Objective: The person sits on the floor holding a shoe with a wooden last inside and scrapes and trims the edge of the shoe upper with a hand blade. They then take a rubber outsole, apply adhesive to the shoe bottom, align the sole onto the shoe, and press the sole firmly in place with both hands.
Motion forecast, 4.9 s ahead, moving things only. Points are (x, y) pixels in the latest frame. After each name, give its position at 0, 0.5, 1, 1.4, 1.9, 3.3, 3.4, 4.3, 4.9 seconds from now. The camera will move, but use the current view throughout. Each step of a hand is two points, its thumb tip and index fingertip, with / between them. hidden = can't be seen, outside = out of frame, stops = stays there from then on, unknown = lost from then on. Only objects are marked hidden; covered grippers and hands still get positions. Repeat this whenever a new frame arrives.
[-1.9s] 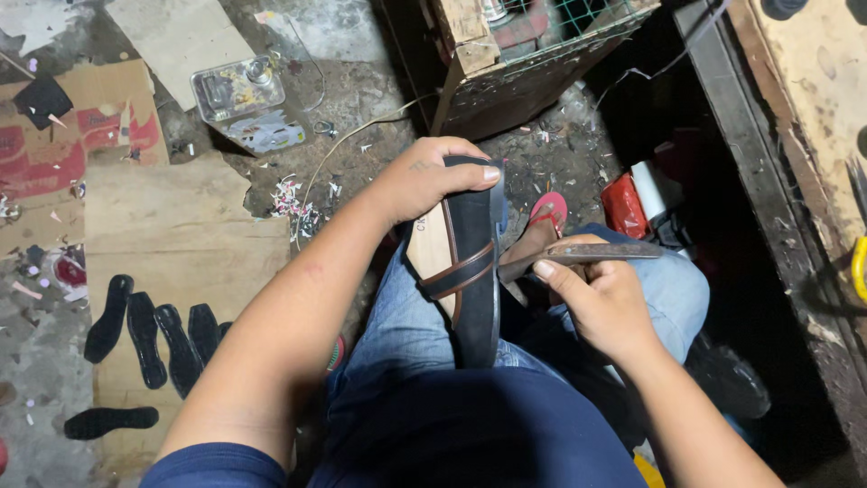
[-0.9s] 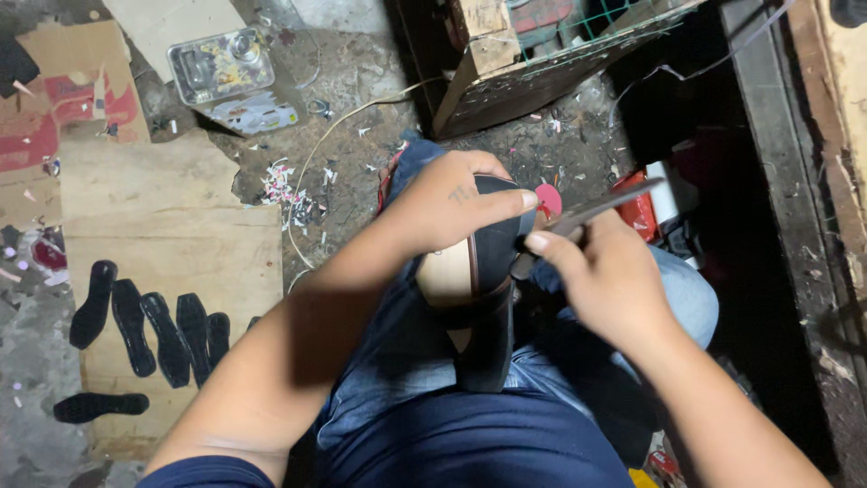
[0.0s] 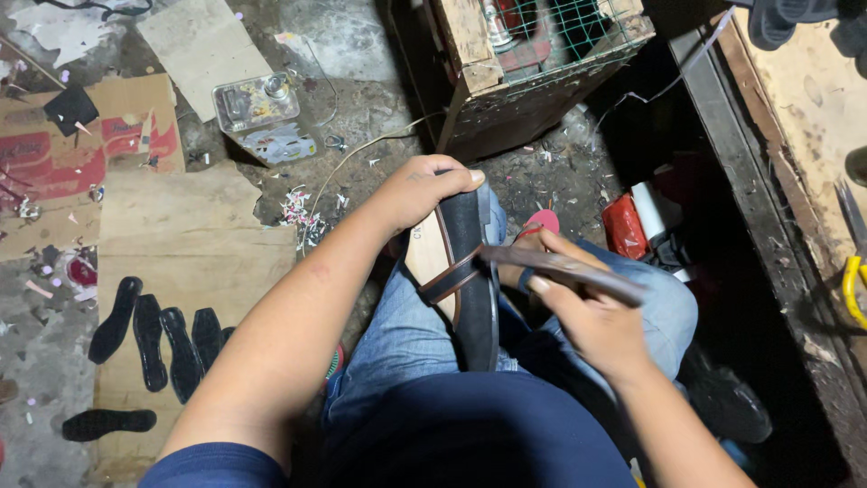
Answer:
black strap shoe on a wooden last: (458, 271) (463, 270) (463, 271) (462, 273) (462, 276) (459, 275) (457, 277) (521, 301) (512, 299)
cobbler's hammer with wooden handle: (564, 270) (539, 287) (528, 276) (528, 261) (533, 292) (562, 367) (561, 353) (632, 390) (658, 433)
left hand: (478, 178)/(474, 186) (483, 183)/(477, 194) (484, 185)/(476, 194) (482, 186)/(475, 198) (479, 188)/(473, 199) (475, 185)/(469, 192) (463, 186)/(462, 194) (507, 230)/(499, 217) (497, 227)/(490, 210)
right hand: (542, 286)/(552, 239) (508, 280)/(513, 245) (500, 269)/(509, 236) (502, 253)/(510, 219) (508, 288)/(513, 257) (523, 363)/(522, 324) (525, 351)/(526, 315) (591, 369)/(601, 340) (609, 414)/(617, 382)

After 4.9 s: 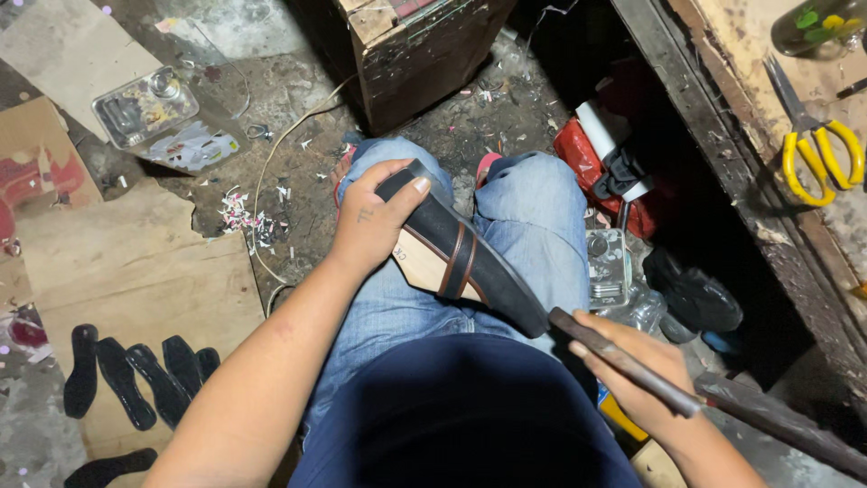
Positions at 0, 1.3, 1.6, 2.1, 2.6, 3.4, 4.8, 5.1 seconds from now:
black strap shoe on a wooden last: (458, 258) (453, 258) (453, 257) (435, 225) (419, 268) (427, 292) (423, 189) (431, 160)
cobbler's hammer with wooden handle: (620, 361) (505, 234) (523, 265) (535, 206) (528, 264) (564, 157) (566, 285) (575, 266)
left hand: (425, 185)/(417, 168) (432, 172)/(435, 167) (432, 178)/(439, 175) (389, 100)/(402, 127) (410, 86)/(414, 135) (450, 97)/(456, 127) (444, 238)/(436, 139) (463, 202)/(457, 113)
right hand: (572, 353)/(575, 319) (470, 223)/(473, 194) (481, 247)/(482, 217) (491, 216)/(505, 149) (472, 246)/(490, 190) (503, 148)/(530, 63) (504, 280)/(519, 209) (506, 238)/(517, 181)

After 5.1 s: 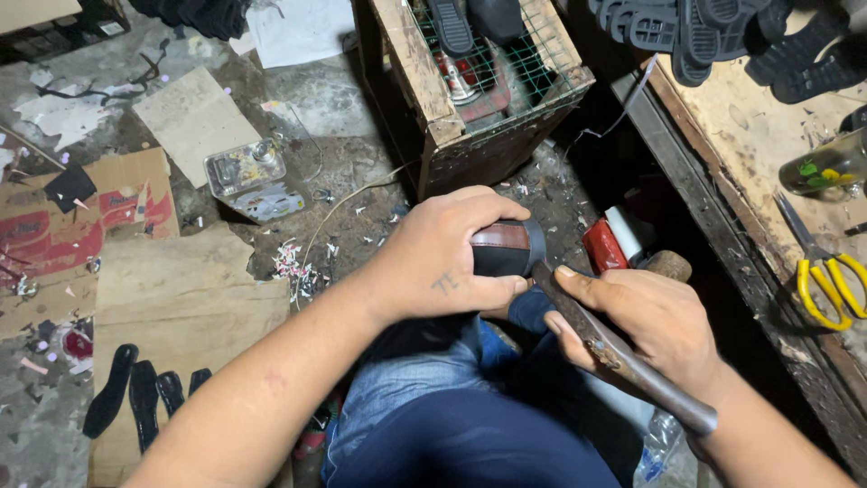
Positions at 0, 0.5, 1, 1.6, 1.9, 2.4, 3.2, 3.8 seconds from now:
black strap shoe on a wooden last: (499, 249) (523, 302) (520, 329) (516, 343) (501, 325) (513, 346) (459, 322) (451, 287)
cobbler's hammer with wooden handle: (612, 352) (641, 412) (649, 433) (663, 434) (653, 444) (673, 388) (621, 475) (581, 448)
left hand: (521, 285)/(523, 217) (537, 343)/(544, 274) (531, 363)/(546, 295) (535, 383)/(542, 318) (538, 390)/(553, 331) (531, 386)/(541, 324) (424, 327)/(478, 290) (431, 304)/(476, 275)
right hand: (553, 320)/(567, 275) (577, 382)/(582, 334) (581, 397)/(581, 348) (591, 410)/(585, 360) (578, 413)/(571, 368) (599, 392)/(585, 343) (561, 460)/(553, 404) (520, 406)/(519, 371)

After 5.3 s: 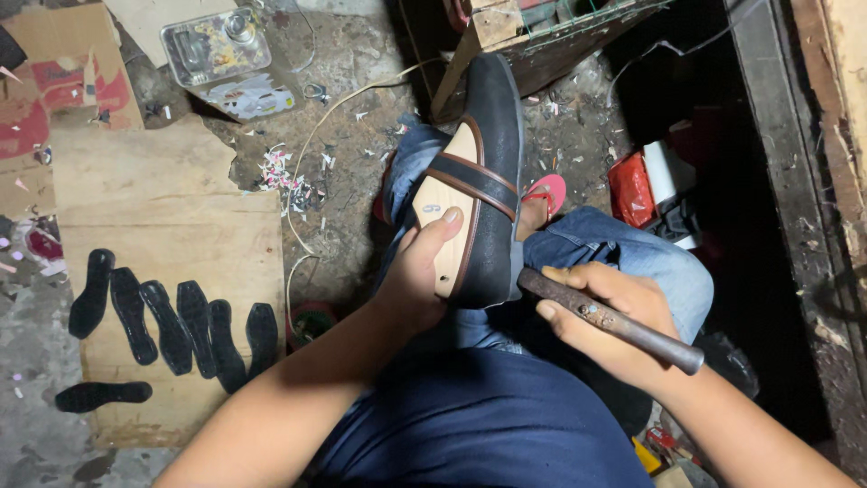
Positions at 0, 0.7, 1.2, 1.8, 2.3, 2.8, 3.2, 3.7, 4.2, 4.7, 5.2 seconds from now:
black strap shoe on a wooden last: (477, 187) (479, 184) (476, 183) (474, 185) (480, 189) (484, 194) (450, 261) (453, 259) stops
cobbler's hammer with wooden handle: (599, 316) (586, 308) (597, 254) (597, 233) (587, 226) (590, 267) (539, 307) (585, 303) (571, 307) (557, 315) (564, 325)
left hand: (455, 213)/(486, 205) (463, 221)/(489, 203) (467, 222)/(487, 200) (465, 224)/(483, 198) (475, 234)/(481, 235) (469, 239)/(495, 222) (444, 180)/(406, 146) (449, 173)/(399, 145) (455, 169)/(404, 140) (456, 169)/(399, 142) (455, 174)/(397, 144)
right hand: (546, 311)/(549, 279) (534, 295)/(543, 269) (545, 253)/(539, 240) (561, 229)/(548, 230) (555, 221)/(553, 238) (553, 271)/(558, 253) (509, 325)/(534, 308) (538, 308)/(555, 306) (518, 290)/(550, 296) (511, 299)/(547, 306) (511, 306)/(549, 315)

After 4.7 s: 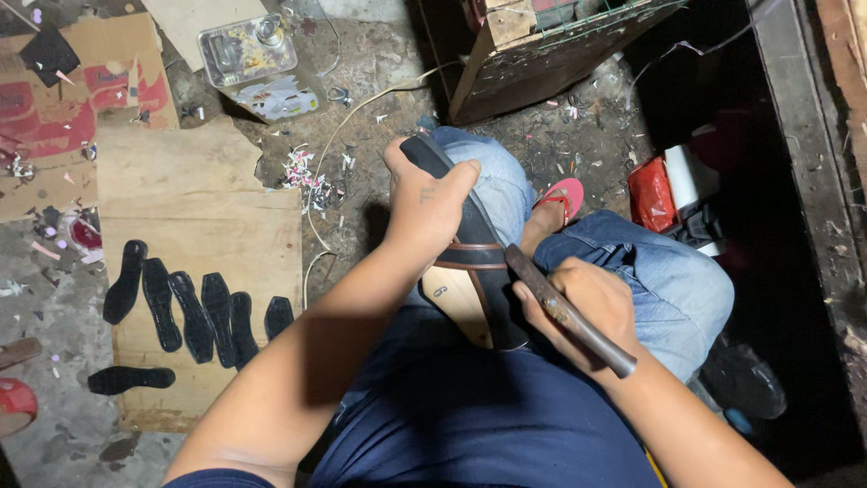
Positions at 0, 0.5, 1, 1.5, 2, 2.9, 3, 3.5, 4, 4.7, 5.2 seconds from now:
black strap shoe on a wooden last: (471, 249) (470, 253) (474, 253) (483, 253) (489, 248) (489, 248) (491, 247) (488, 247) (487, 250) (483, 253) (498, 258)
cobbler's hammer with wooden handle: (566, 312) (573, 322) (596, 308) (582, 263) (594, 296) (604, 310) (603, 303) (579, 293) (576, 293) (599, 301) (604, 243)
left hand: (469, 166)/(415, 140) (468, 171)/(414, 142) (478, 172)/(423, 136) (494, 183)/(450, 129) (495, 167)/(438, 118) (488, 161)/(433, 132) (493, 158)/(436, 126) (493, 161)/(441, 130) (496, 156)/(449, 121) (478, 154)/(448, 126) (508, 175)/(461, 127)
right hand: (520, 295)/(556, 303) (520, 301)/(559, 311) (546, 308)/(579, 319) (547, 279)/(561, 287) (535, 292)/(558, 314) (552, 296)/(577, 303) (547, 288)/(576, 297) (526, 270)/(558, 282) (525, 264)/(558, 283) (548, 292)/(573, 300) (557, 256)/(584, 279)

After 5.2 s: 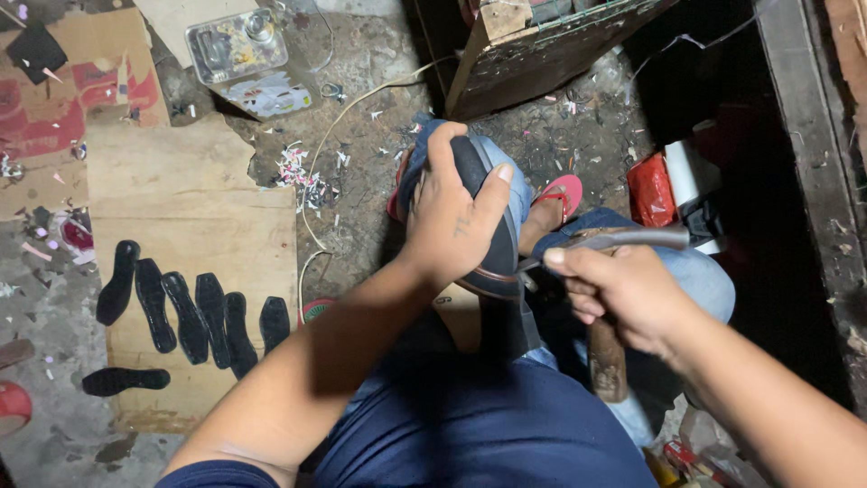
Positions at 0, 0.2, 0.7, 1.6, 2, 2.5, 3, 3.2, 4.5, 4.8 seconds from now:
black strap shoe on a wooden last: (493, 260) (491, 257) (490, 260) (497, 258) (495, 258) (485, 264) (576, 346) (610, 366) (551, 246) (549, 256)
cobbler's hammer with wooden handle: (601, 244) (604, 269) (587, 321) (564, 212) (584, 229) (624, 360) (722, 303) (839, 320) (757, 293) (799, 327)
left hand: (503, 175)/(455, 125) (500, 163)/(458, 124) (487, 122)/(500, 152) (497, 120)/(504, 152) (485, 121)/(504, 154) (458, 115)/(485, 165) (623, 201)/(619, 253) (642, 242)/(629, 277) (644, 100)/(612, 172) (636, 107)/(595, 208)
right hand: (554, 258)/(581, 281) (544, 278)/(562, 290) (541, 299)/(568, 309) (518, 196)/(561, 209) (528, 213)/(569, 223) (576, 340)/(601, 349) (617, 296)/(678, 267) (681, 293)/(753, 284) (739, 312)/(794, 255) (722, 327)/(749, 285)

